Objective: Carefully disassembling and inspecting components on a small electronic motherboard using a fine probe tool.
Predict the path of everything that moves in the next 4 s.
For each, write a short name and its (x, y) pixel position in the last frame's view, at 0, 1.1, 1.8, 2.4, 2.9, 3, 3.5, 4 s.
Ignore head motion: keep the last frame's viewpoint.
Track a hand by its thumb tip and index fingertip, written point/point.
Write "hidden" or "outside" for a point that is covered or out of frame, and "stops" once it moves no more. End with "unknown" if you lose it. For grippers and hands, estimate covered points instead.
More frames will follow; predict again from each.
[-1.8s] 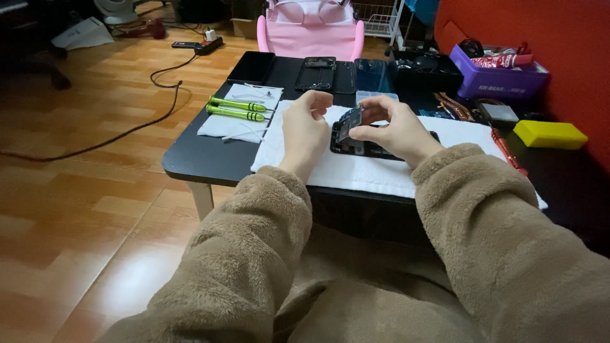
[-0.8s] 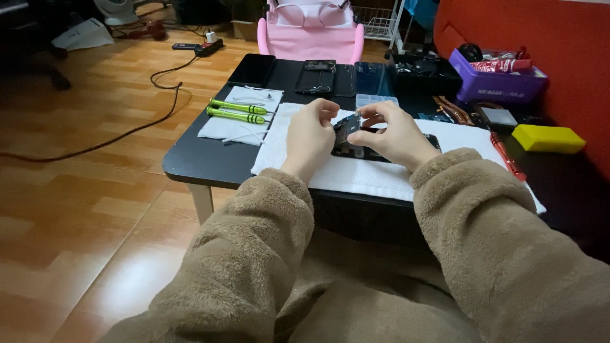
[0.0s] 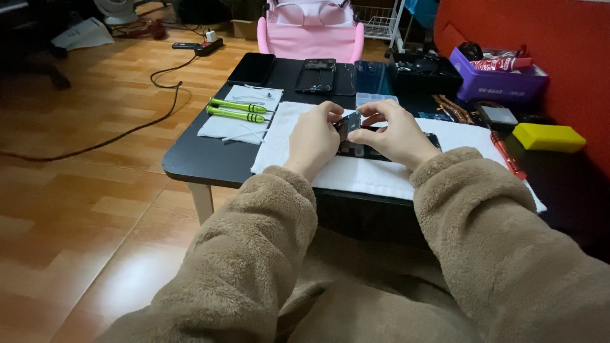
small phone motherboard: (349, 127) (348, 105) (345, 107) (325, 98) (332, 104) (336, 102) (343, 104) (352, 103)
left hand: (329, 126)/(342, 112) (334, 98)/(335, 93) (335, 91)/(338, 93) (317, 75)/(335, 94) (317, 81)/(330, 94) (316, 80)/(329, 92) (329, 87)/(340, 91) (339, 93)/(346, 92)
right hand: (349, 135)/(356, 112) (346, 134)/(368, 87) (355, 127)/(340, 89) (350, 122)/(333, 98) (343, 127)/(331, 97) (347, 128)/(350, 87) (338, 133)/(365, 82) (344, 128)/(373, 86)

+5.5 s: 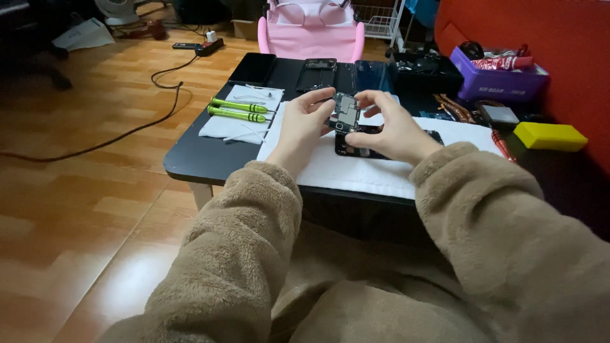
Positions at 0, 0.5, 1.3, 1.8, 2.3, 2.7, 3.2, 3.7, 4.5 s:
small phone motherboard: (345, 113) (347, 130) (353, 140) stops
left hand: (334, 102)/(333, 89) (334, 116)/(337, 106) (333, 125)/(336, 117) (333, 126)/(336, 117) (335, 127)/(337, 117) (333, 125)/(341, 124) stops
right hand: (347, 141)/(356, 99) (350, 152)/(355, 117) (361, 159)/(360, 125) (359, 158)/(360, 119) (357, 153)/(354, 123) (356, 152)/(351, 125) (356, 152)/(352, 125) (355, 153)/(352, 126) (349, 150)/(352, 128)

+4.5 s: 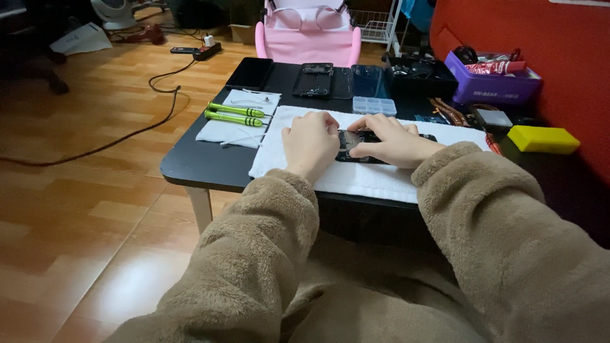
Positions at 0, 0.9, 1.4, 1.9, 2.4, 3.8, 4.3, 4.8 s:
left hand: (332, 127)/(337, 129) (326, 128)/(328, 116) (320, 133)/(330, 123) (318, 136)/(331, 129) (325, 137)/(335, 132) (333, 132)/(338, 134) (338, 130)/(338, 136) (345, 131)/(338, 136)

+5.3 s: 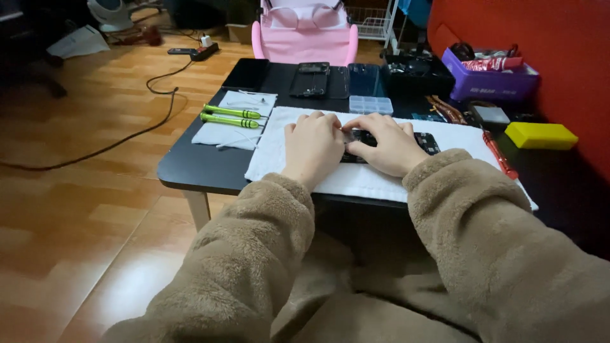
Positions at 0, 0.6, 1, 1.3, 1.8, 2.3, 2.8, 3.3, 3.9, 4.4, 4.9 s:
thin white probe stick: (236, 142) (236, 142) (236, 142) (236, 142) (236, 142) (236, 142) (236, 142) (236, 142) (236, 142) (298, 130) (369, 117)
left hand: (336, 130)/(339, 131) (336, 133)/(340, 134) (335, 132)/(340, 133) (315, 133)/(323, 116) (318, 137)/(333, 139) (330, 135)/(335, 139) (334, 134)/(338, 138) (332, 131)/(339, 132) (331, 135)/(338, 143) (326, 134)/(328, 138) (336, 134)/(340, 136)
right hand: (347, 148)/(344, 130) (343, 147)/(344, 130) (341, 148)/(345, 132) (341, 149)/(346, 131) (352, 135)/(348, 125) (358, 140)/(346, 142) (353, 141)/(346, 141) (349, 141)/(346, 142) (332, 114)/(338, 121) (262, 134)/(269, 143) (359, 127)/(360, 130)

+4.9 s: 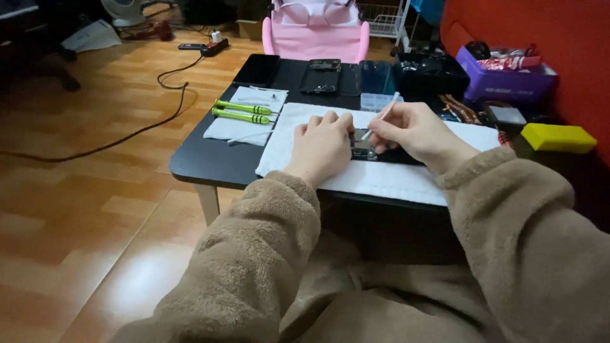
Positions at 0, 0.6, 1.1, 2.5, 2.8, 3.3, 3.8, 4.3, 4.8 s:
thin white probe stick: (381, 116) (376, 127) (374, 126) (376, 126) (375, 130) (375, 131) (372, 133) (373, 132) (380, 126)
right hand: (370, 126)/(371, 129) (366, 138)/(366, 143) (363, 141)/(364, 150) (359, 140)/(359, 146) (360, 140)/(360, 149) (360, 142)/(359, 149) (355, 145)/(353, 147) (354, 146)/(355, 148) (361, 132)/(358, 138)

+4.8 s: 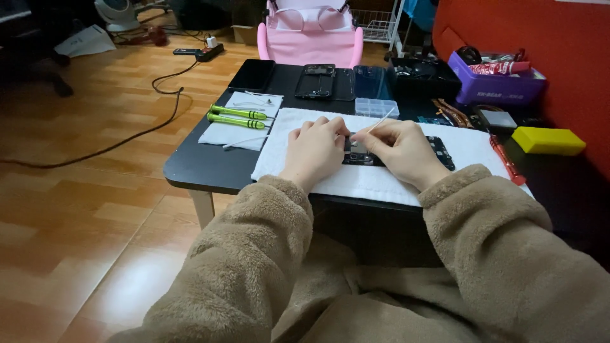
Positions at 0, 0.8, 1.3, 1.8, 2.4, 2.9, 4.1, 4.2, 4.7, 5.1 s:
thin white probe stick: (375, 127) (371, 134) (368, 144) (365, 146) (365, 146) (366, 145) stops
right hand: (356, 134)/(353, 140) (374, 124)/(386, 154) (371, 137)/(381, 160) (371, 138)/(380, 163) (368, 139)/(381, 163) (370, 136)/(380, 161) (374, 134)/(382, 159) (376, 136)/(385, 159) (372, 135)/(384, 159) (371, 138)/(382, 162)

